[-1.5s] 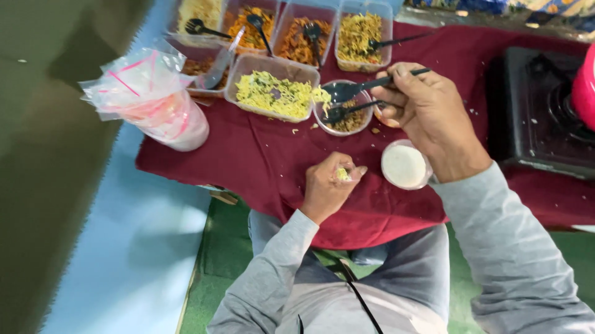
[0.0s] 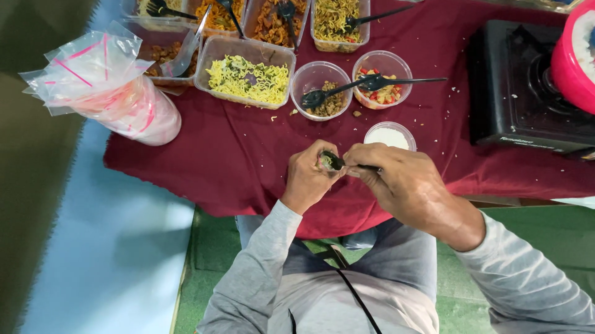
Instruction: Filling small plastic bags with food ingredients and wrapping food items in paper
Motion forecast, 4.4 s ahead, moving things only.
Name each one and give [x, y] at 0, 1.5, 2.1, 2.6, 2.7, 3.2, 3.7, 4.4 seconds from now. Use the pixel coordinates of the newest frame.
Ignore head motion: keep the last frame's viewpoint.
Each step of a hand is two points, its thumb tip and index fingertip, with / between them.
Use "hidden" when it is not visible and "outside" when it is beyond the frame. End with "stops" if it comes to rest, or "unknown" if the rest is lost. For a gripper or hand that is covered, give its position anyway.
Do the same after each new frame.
black plastic fork: [356, 166] [272, 64] stops
small zip bag with yellow noodles: [328, 162] [331, 164] [331, 165] [329, 168] [330, 176] [339, 197] [341, 185] [340, 187]
left hand: [347, 166]/[337, 157] [337, 155]/[341, 153] [337, 158]/[342, 153] [337, 158]/[343, 156] [338, 167]/[345, 165] [353, 187]/[357, 186] [351, 203]/[345, 197] [331, 180]/[336, 174]
right hand: [351, 166]/[346, 160] [291, 37]/[293, 27] outside outside [326, 267]/[328, 244] [360, 188]/[359, 182] [379, 172]/[372, 176] [370, 178]/[365, 183]

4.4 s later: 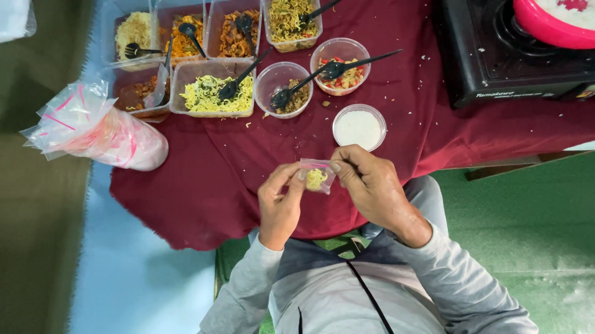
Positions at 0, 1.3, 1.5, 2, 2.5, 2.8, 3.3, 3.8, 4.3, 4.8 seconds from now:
small zip bag with yellow noodles: [316, 176] [315, 156] [311, 152] [314, 145] [316, 143] [316, 145] [316, 151] stops
left hand: [303, 171]/[308, 164] [301, 141]/[299, 132] [295, 144]/[289, 131] [298, 158]/[299, 151] [296, 168]/[303, 154] [291, 164]/[297, 159] [288, 167]/[293, 163] [285, 165]/[290, 167] [294, 166]/[293, 166] [290, 166]/[293, 166]
right hand: [336, 162]/[332, 168] [323, 174]/[321, 166] [319, 176]/[321, 163] [324, 172]/[311, 159] [320, 174]/[313, 160] [305, 176]/[304, 158] [132, 106]/[130, 107] [80, 93]/[73, 101] [114, 104]/[108, 103] [80, 91]/[84, 92]

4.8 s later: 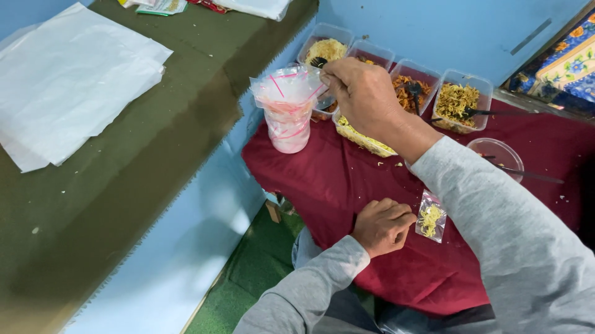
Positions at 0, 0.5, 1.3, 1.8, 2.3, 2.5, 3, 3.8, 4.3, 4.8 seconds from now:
small empty zip bag: [310, 83] [328, 95] [424, 286] [420, 293] [418, 286] [407, 288] [418, 295] [428, 278] [424, 288] [424, 288]
left hand: [405, 218]/[411, 220] [404, 220]/[413, 219] [413, 275]/[417, 249] [413, 286]/[424, 274] [406, 282]/[412, 284] [399, 283]/[404, 286] [409, 291]/[414, 297] [422, 263]/[426, 263] [431, 273]/[434, 278] [427, 278]/[429, 281]
right hand: [326, 76]/[324, 78] [349, 87]/[339, 101] [439, 291]/[432, 295] [434, 290]/[427, 295] [432, 289]/[428, 274] [414, 298]/[431, 266] [423, 288]/[423, 280] [432, 276]/[429, 273] [422, 284]/[427, 289] [422, 288]/[431, 293]

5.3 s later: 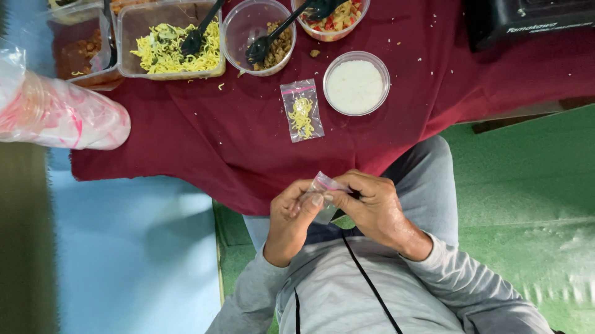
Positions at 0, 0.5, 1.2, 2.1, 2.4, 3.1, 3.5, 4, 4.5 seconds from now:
small empty zip bag: [323, 195] [323, 197] [319, 202] [318, 195] [318, 195] [305, 169] [330, 159] [321, 167] [327, 162]
left hand: [323, 194]/[328, 187] [325, 194]/[326, 194] [324, 197]/[320, 195] [321, 191]/[319, 188] [319, 188]/[320, 184] [322, 179]/[321, 179] [326, 182]/[331, 176] [319, 175]/[329, 177] [324, 184]/[331, 177]
right hand: [326, 192]/[328, 192] [323, 202]/[331, 199] [331, 197]/[325, 197] [334, 192]/[325, 191] [334, 193]/[328, 193] [334, 181]/[329, 182] stops

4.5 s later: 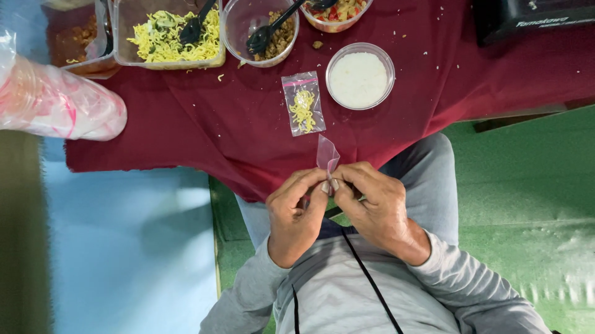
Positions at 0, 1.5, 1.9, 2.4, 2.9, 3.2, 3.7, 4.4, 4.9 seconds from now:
small empty zip bag: [327, 159] [316, 138] [317, 131] [315, 139] [315, 135] [318, 138] [324, 142] [326, 140] [323, 146]
left hand: [324, 181]/[331, 174] [308, 142]/[316, 141] [314, 138]/[319, 136] [306, 137]/[314, 142] [307, 136]/[317, 138] [307, 139]/[314, 140] [322, 150]/[321, 146] [317, 149]/[325, 141] [313, 150]/[321, 142]
right hand: [338, 179]/[331, 178] [330, 142]/[323, 144] [330, 143]/[322, 145] [327, 142]/[320, 147] [326, 147]/[319, 145] [327, 144]/[319, 148] [326, 141]/[321, 143] [327, 142]/[320, 145] [323, 145]/[315, 147]

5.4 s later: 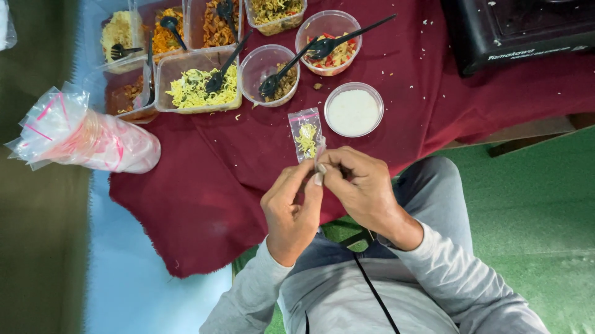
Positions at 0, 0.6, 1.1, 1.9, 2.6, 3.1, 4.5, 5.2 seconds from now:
small empty zip bag: [319, 161] [310, 155] [311, 147] [304, 144] [301, 146] [291, 145] [307, 145] [305, 146]
left hand: [315, 174]/[317, 162] [301, 155]/[310, 151] [310, 156]/[312, 148] [297, 159]/[304, 144] [296, 153]/[301, 148] [296, 156]/[303, 153] [303, 154]/[304, 144] [299, 151]/[301, 140]
right hand: [324, 166]/[318, 167] [316, 149]/[309, 153] [320, 151]/[314, 153] [312, 149]/[307, 146] [311, 151]/[306, 148] [311, 152]/[306, 147] [316, 150]/[325, 137] [312, 145]/[322, 136]

